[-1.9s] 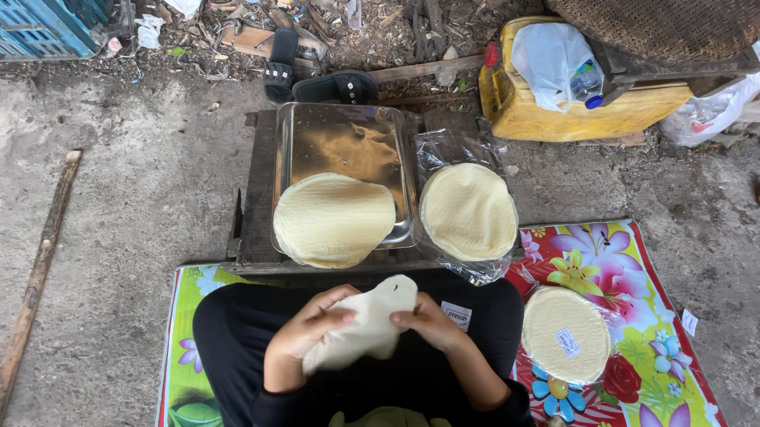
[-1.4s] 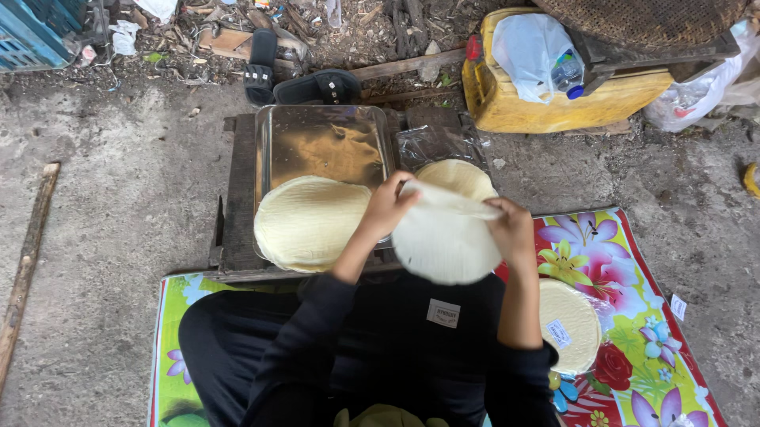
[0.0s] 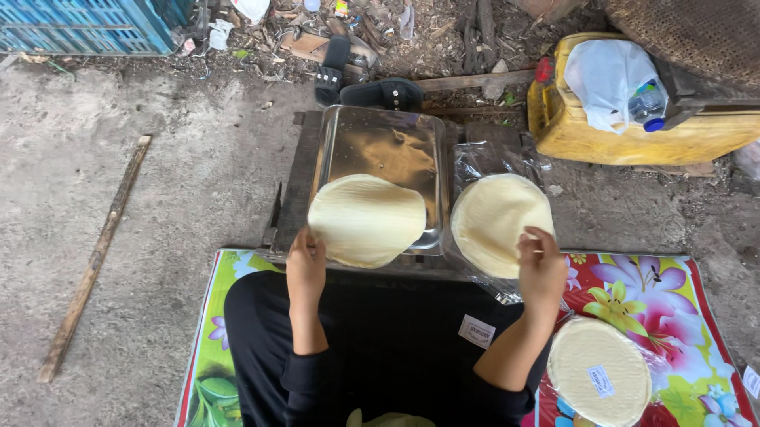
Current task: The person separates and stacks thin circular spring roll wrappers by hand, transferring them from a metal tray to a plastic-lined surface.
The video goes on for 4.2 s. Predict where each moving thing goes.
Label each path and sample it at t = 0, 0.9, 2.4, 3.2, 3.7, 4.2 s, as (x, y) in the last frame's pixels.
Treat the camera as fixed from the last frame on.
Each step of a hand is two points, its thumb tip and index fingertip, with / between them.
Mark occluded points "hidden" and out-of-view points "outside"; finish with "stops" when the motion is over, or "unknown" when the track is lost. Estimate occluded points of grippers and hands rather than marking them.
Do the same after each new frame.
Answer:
thin bunch of round spring roll wrappers: (366, 221) (376, 230) (361, 226) (359, 225) (353, 224) (354, 234)
left hand: (320, 240)/(308, 228) (346, 249)/(340, 246) (400, 263)/(395, 249) (387, 262)/(384, 251) (369, 256)/(368, 254) (379, 263)/(375, 257)
right hand: (524, 238)/(528, 230) (372, 273)/(374, 252) (399, 254)/(401, 241) (392, 260)/(391, 256) (405, 247)/(401, 248) (393, 259)/(391, 251)

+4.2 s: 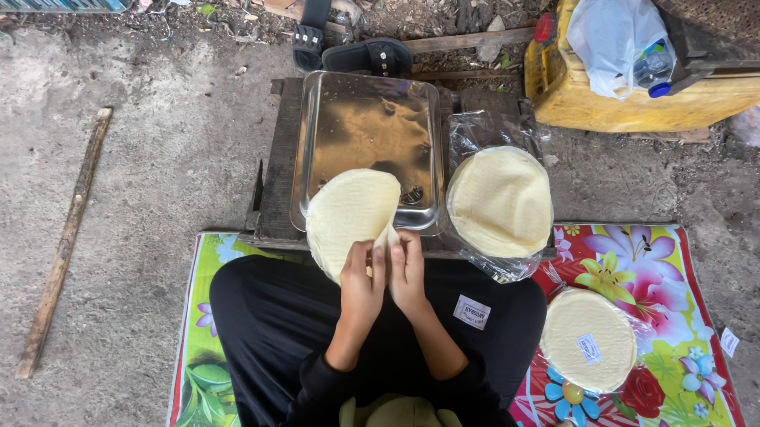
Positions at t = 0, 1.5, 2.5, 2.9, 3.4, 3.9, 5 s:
thin bunch of round spring roll wrappers: (351, 218) (327, 251) (327, 252) (328, 255) (336, 257) (352, 249) (368, 246)
single round spring roll wrapper: (387, 235) (494, 200) stops
left hand: (380, 250)/(375, 243) (276, 236)/(291, 225) (287, 235)/(303, 224) (290, 236)/(306, 223) (305, 241)/(321, 229) (367, 258)/(363, 251) (387, 270)/(390, 268)
right hand: (394, 245)/(391, 236) (530, 171)/(533, 170) (537, 232)/(558, 197) (541, 233)/(558, 195) (542, 237)/(574, 217) (377, 272)/(380, 260) (397, 263)/(393, 267)

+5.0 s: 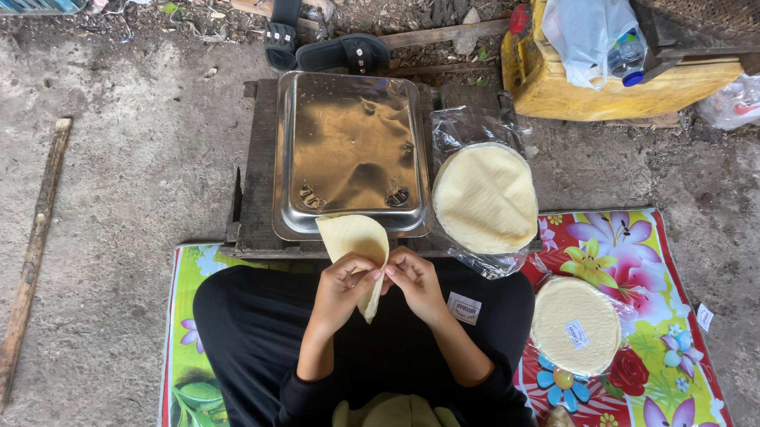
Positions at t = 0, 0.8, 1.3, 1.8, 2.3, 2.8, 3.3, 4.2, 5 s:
thin bunch of round spring roll wrappers: (357, 251) (352, 252) (351, 252) (351, 253) (353, 254) (355, 259) (353, 255) (363, 257) (331, 275)
single round spring roll wrapper: hidden hidden hidden hidden (382, 274) (389, 271) (382, 279) (394, 277) (474, 203)
left hand: (379, 274)/(381, 272) (376, 272)/(377, 268) (379, 266)/(376, 258) (380, 269)/(377, 268) (372, 267)/(368, 264) (353, 262)/(352, 254) (387, 273)/(374, 259) (397, 274)/(389, 266) (285, 269)/(304, 239)
right hand: (388, 267)/(384, 270) (382, 272)/(379, 269) (386, 268)/(380, 267) (384, 268)/(380, 269) (393, 258)/(388, 259) (406, 251)/(396, 252) (392, 266)/(387, 267) (404, 255)/(391, 253) (505, 162)/(512, 169)

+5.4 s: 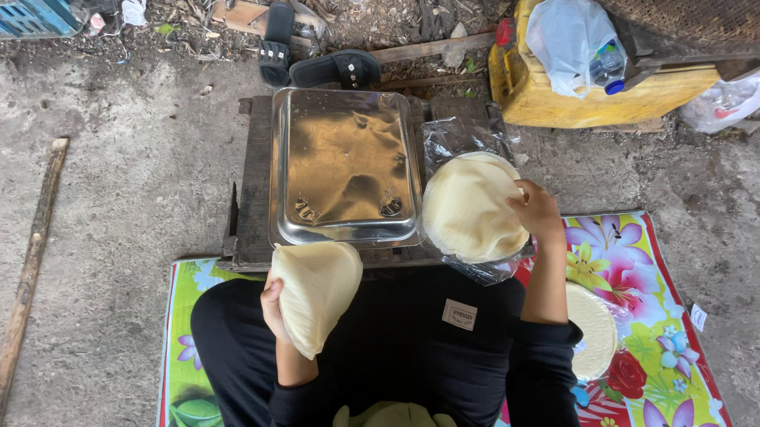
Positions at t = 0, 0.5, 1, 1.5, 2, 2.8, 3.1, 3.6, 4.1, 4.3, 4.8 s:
thin bunch of round spring roll wrappers: (316, 291) (325, 289) (355, 263) (352, 263) (351, 252) (335, 255) (335, 256) (338, 263) (358, 283) (358, 287) (366, 277)
single round spring roll wrapper: hidden hidden hidden (386, 286) (423, 236) (477, 201) stops
left hand: (275, 281)/(297, 246) (296, 276)/(308, 266) (368, 286)/(364, 281) (361, 280)/(359, 262) (304, 273)/(317, 250) (288, 264)/(300, 244) (291, 265)/(303, 245) (303, 265)/(314, 247) (359, 271)/(367, 259) (367, 270)/(374, 261) (370, 269)/(364, 267)
right hand: (508, 201)/(516, 183) (520, 188)/(525, 171) (381, 316)/(384, 278) (395, 258)/(395, 259) (455, 190)/(455, 192) (526, 166)/(524, 166) (520, 199)/(524, 182) (521, 214)/(525, 189) (382, 291)/(380, 271) (377, 274)/(375, 268) (403, 257)/(395, 260)

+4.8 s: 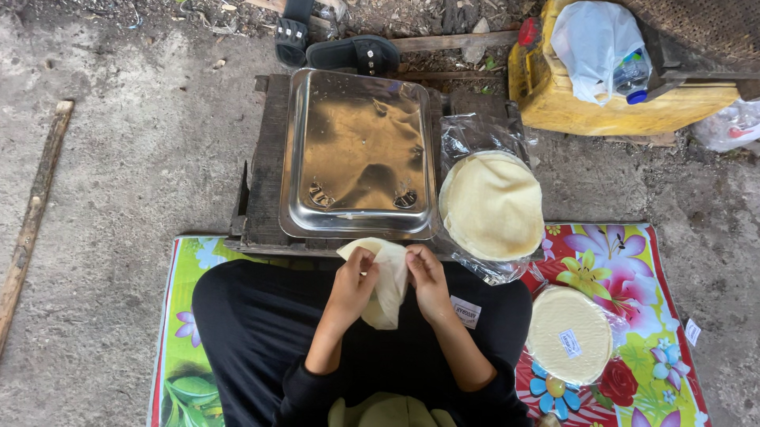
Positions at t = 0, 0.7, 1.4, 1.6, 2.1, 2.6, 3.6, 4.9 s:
thin bunch of round spring roll wrappers: (373, 273) (402, 281) (352, 246) (337, 247) (342, 249) (346, 252) (403, 316) hidden
thick stack of round spring roll wrappers: (492, 205) (492, 205) (492, 205) (492, 205) (492, 205) (492, 205) (492, 205) (511, 195)
single round spring roll wrapper: (391, 282) (425, 269) (484, 210) (487, 208) (486, 210) (487, 207) (497, 213) hidden
left hand: (377, 265)/(371, 263) (377, 253)/(379, 263) (312, 237)/(324, 229) (307, 237)/(318, 230) (313, 238)/(326, 231) (322, 241)/(334, 234) (408, 302)/(421, 296) (479, 247)/(490, 233)
right hand: (410, 255)/(402, 257) (445, 228)/(448, 224) (513, 184)/(516, 184) (516, 199)/(521, 182) (510, 192)/(513, 166) (528, 196)/(530, 177) (422, 304)/(410, 277) (538, 256)/(530, 230)

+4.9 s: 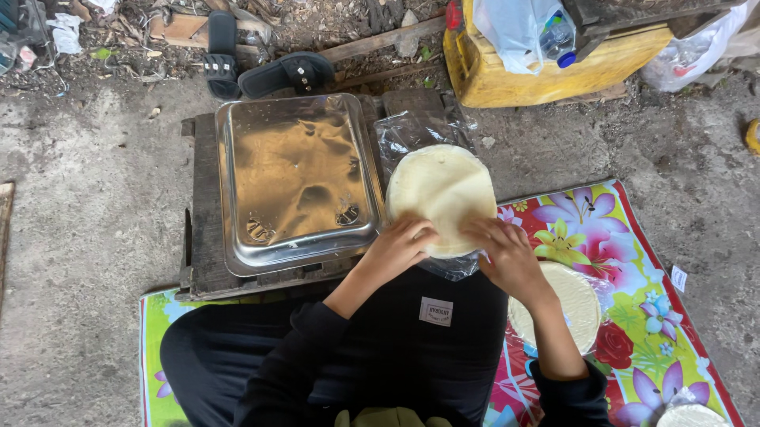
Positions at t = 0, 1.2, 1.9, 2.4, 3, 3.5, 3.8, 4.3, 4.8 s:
thick stack of round spring roll wrappers: (442, 200) (438, 197) (441, 186) (468, 161) (582, 217) (550, 222) (512, 232) (488, 154) (454, 197)
clear plastic bag: (420, 136) (420, 136) (420, 136) (420, 136) (441, 228) (304, 129) (281, 130) (263, 138) (274, 168)
left hand: (427, 255)/(434, 240) (433, 229)/(431, 219) (429, 228)/(429, 225) (440, 293)/(443, 241) (398, 264)/(406, 263) (201, 154)/(243, 149) (253, 151)/(261, 149) (343, 148)/(349, 127) (346, 202)/(330, 194)
right hand: (483, 255)/(468, 232) (442, 237)/(446, 220) (440, 236)/(454, 219) (492, 171)/(498, 159) (601, 190)/(605, 183) (568, 204)/(562, 188) (531, 209)/(522, 192) (495, 182)/(504, 173) (457, 204)/(457, 195)

